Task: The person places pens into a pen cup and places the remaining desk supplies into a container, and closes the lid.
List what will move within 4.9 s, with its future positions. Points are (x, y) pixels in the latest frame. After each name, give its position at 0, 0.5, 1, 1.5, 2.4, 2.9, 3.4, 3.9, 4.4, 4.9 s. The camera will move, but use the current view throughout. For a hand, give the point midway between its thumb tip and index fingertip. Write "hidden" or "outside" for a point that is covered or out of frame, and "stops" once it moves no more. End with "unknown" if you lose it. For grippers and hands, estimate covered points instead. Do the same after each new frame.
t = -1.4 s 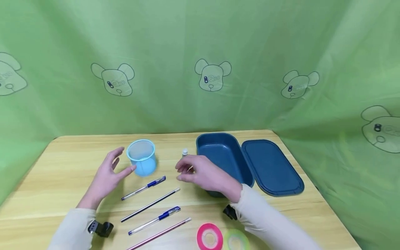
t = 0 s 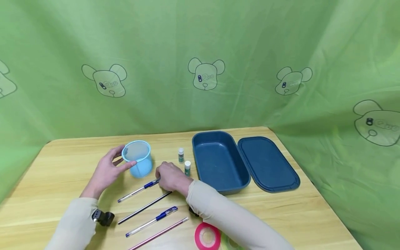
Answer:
clear pen with blue cap: (139, 190) (139, 193) (139, 187) (144, 181) (158, 150) (152, 137) (151, 140) (147, 147) (145, 155) (144, 155)
right hand: (172, 180) (172, 184) (170, 182) (167, 173) (175, 136) (172, 123) (170, 126) (163, 134) (161, 141) (161, 141)

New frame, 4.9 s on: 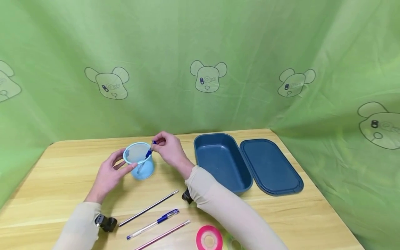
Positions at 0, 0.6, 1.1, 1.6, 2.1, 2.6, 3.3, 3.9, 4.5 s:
right hand: (163, 143) (161, 145) (164, 144) (171, 157) (183, 182) (183, 190) (185, 193) (186, 197) (185, 197)

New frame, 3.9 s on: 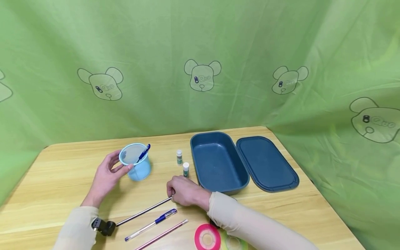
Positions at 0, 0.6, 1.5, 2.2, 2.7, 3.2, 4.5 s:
dark blue pencil: (145, 211) (145, 208) (153, 190) (161, 177) (164, 163) (163, 146) (150, 150)
right hand: (183, 197) (182, 196) (177, 172) (183, 158) (187, 145) (189, 129) (172, 136)

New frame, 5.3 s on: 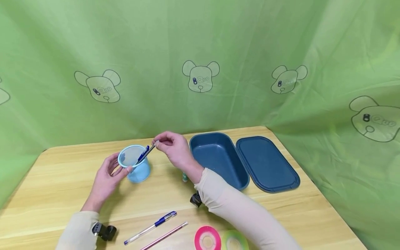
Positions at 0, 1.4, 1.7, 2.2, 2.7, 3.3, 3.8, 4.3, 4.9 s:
right hand: (165, 143) (162, 145) (166, 143) (175, 155) (178, 188) (177, 211) (179, 216) (182, 216) (177, 207)

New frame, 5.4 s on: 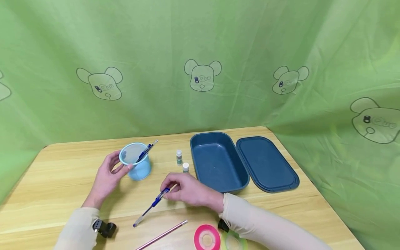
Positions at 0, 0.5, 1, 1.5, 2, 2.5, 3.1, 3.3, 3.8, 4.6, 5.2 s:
clear pen with blue cap: (152, 206) (159, 198) (165, 176) (169, 158) (164, 139) (158, 141) (152, 146) (150, 148) (144, 154) (142, 157) (143, 157)
right hand: (173, 193) (175, 180) (182, 165) (190, 146) (187, 128) (181, 129) (174, 135) (171, 138) (165, 143) (162, 148) (165, 153)

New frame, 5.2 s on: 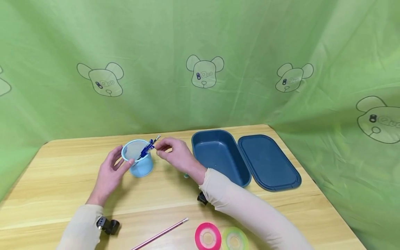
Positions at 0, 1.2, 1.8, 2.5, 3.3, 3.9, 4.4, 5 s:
pink pencil: (157, 236) (157, 236) (156, 235) (158, 238) (157, 215) (171, 189) (174, 173) (174, 136)
right hand: (166, 150) (185, 204) (192, 219) (195, 220) (191, 193) (194, 166) (198, 150) (205, 118)

